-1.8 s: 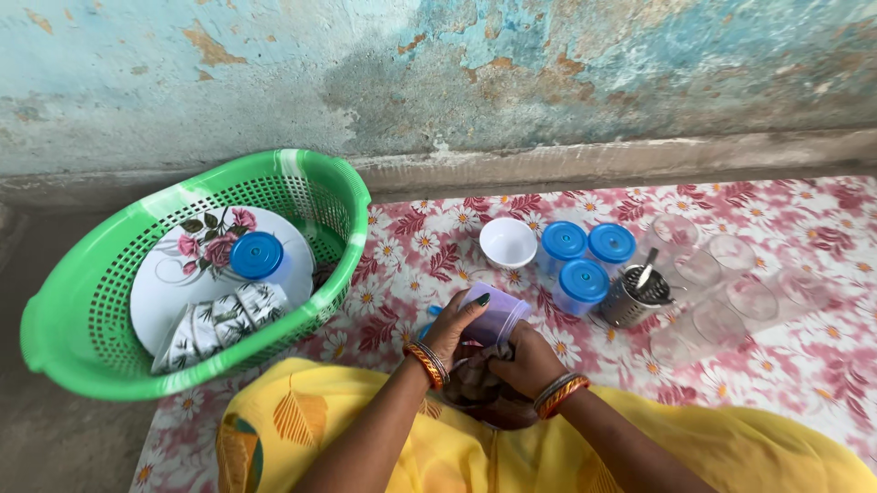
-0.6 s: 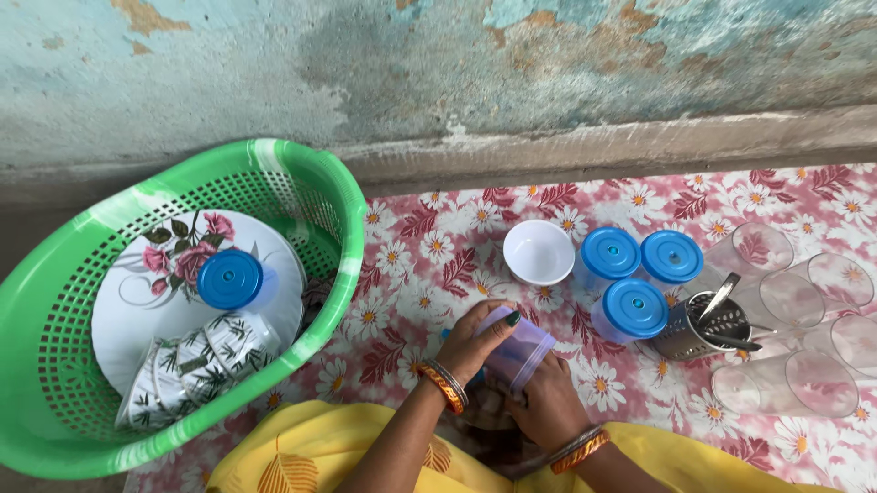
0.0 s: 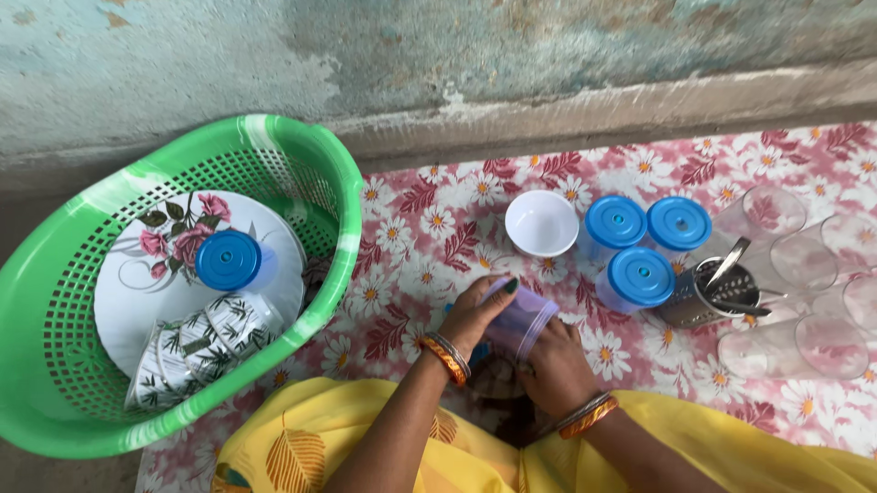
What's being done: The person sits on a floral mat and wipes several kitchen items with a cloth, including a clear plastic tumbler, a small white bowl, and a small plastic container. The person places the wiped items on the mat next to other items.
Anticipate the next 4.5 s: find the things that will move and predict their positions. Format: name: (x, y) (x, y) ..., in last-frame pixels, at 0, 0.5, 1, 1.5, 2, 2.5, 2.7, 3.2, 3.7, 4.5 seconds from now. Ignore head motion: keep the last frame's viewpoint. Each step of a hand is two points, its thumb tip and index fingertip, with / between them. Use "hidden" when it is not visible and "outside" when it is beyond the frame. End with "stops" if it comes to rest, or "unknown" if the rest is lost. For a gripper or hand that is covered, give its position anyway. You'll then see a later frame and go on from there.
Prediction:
translucent purple plastic container: (518, 318) (521, 312) (520, 309) (516, 313) (516, 318) (516, 313) (516, 314) (514, 311) (537, 303) (505, 282)
dark brown checked cloth: (499, 390) (500, 389) (504, 388) (499, 394) (498, 395) (500, 391) (498, 391) (499, 387) (553, 389) (538, 337)
left hand: (512, 284)/(516, 277) (511, 285)/(513, 278) (515, 283)/(516, 273) (514, 284)/(515, 274) (512, 286)/(513, 277) (510, 285)/(510, 277) (512, 282)/(513, 276) (510, 280)/(504, 274) (506, 330)/(549, 280) (515, 290)/(493, 252)
right hand: (519, 372)/(497, 331) (514, 365)/(500, 324) (508, 367)/(493, 327) (514, 369)/(491, 328) (521, 364)/(501, 330) (516, 368)/(492, 326) (512, 371)/(488, 326) (523, 365)/(495, 322) (546, 351)/(522, 316) (555, 315)/(552, 253)

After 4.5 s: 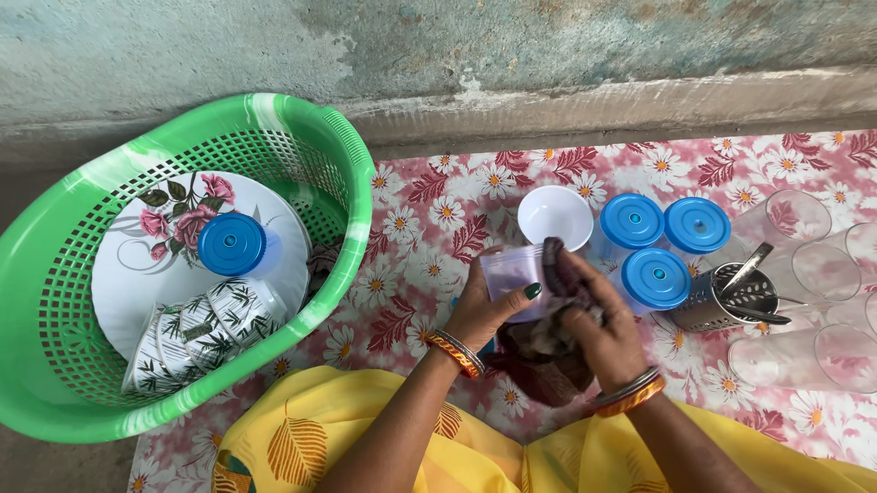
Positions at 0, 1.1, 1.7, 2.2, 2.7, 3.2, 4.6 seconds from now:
dark brown checked cloth: (551, 340) (552, 359) (543, 353) (536, 351) (542, 348) (542, 360) (536, 378)
left hand: (528, 291)/(504, 250) (525, 285)/(512, 257) (518, 281)/(507, 250) (501, 264)/(491, 254) (518, 286)/(504, 254) (511, 281)/(527, 268) (520, 298)/(523, 264)

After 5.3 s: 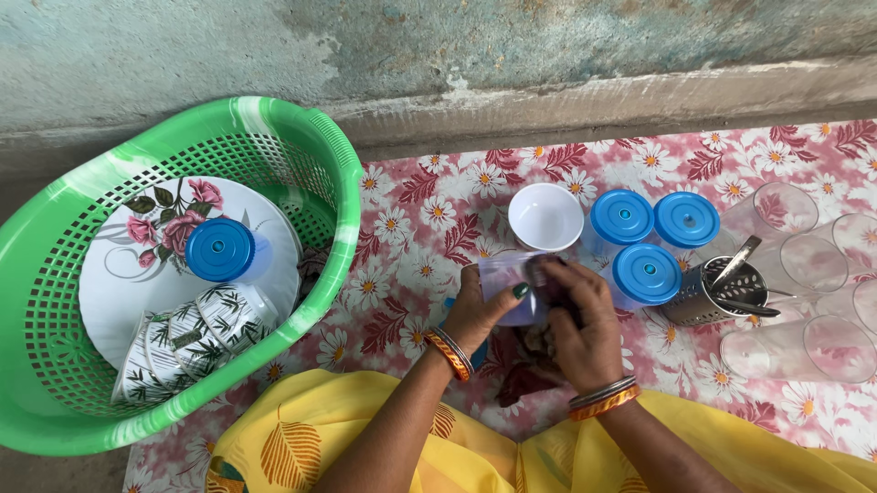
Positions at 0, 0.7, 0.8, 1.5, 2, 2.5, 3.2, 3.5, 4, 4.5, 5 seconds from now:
translucent purple plastic container: (514, 288) (519, 287) (521, 289) (517, 287) (522, 292) (518, 286) (514, 286) (514, 289) (513, 297) (523, 303) (528, 305)
dark brown checked cloth: (532, 351) (534, 355) (532, 364) (536, 350) (537, 361) (529, 360) (528, 358) (527, 367) (523, 381) (534, 369) (523, 385)
left hand: (517, 292)/(499, 265) (519, 294)/(509, 257) (516, 296)/(513, 262) (526, 300)/(517, 259) (518, 295)/(511, 261) (505, 281)/(507, 263) (508, 284)/(503, 257) (493, 277)/(506, 259) (509, 290)/(503, 260) (520, 295)/(516, 266) (510, 294)/(525, 272)

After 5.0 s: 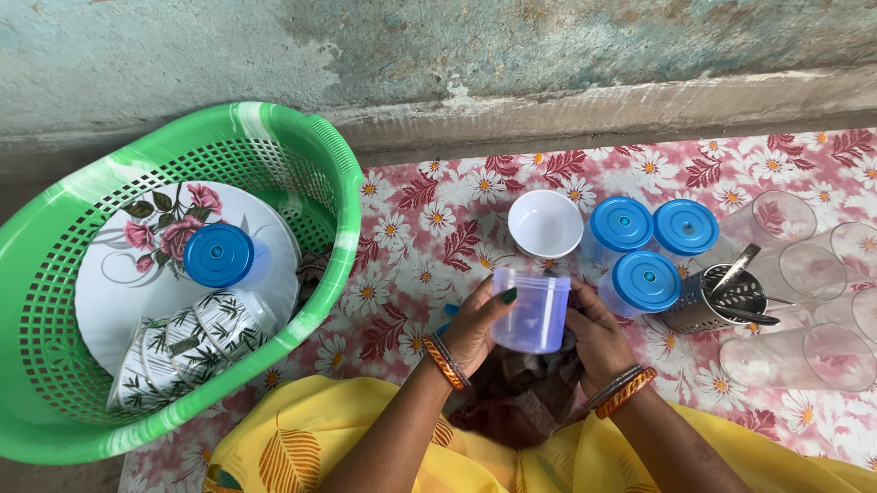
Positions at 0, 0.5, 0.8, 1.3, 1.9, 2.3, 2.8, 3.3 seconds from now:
translucent purple plastic container: (529, 310) (529, 301) (504, 275) (496, 272) (521, 282) stops
dark brown checked cloth: (523, 389) (520, 389) (529, 360) (518, 354) (537, 358) (541, 358) (540, 361) (534, 365)
left hand: (511, 299)/(526, 276) (502, 282)/(511, 256) (481, 271)/(490, 254) (489, 272)/(487, 253) (505, 289)/(500, 262) (513, 291)/(499, 261) stops
right hand: (561, 307)/(557, 275) (557, 309)/(547, 281) (557, 311)/(562, 277) (541, 324)/(549, 295) (562, 304)/(568, 291) (570, 297)/(577, 286) (571, 299)/(574, 290) (564, 307)/(563, 299)

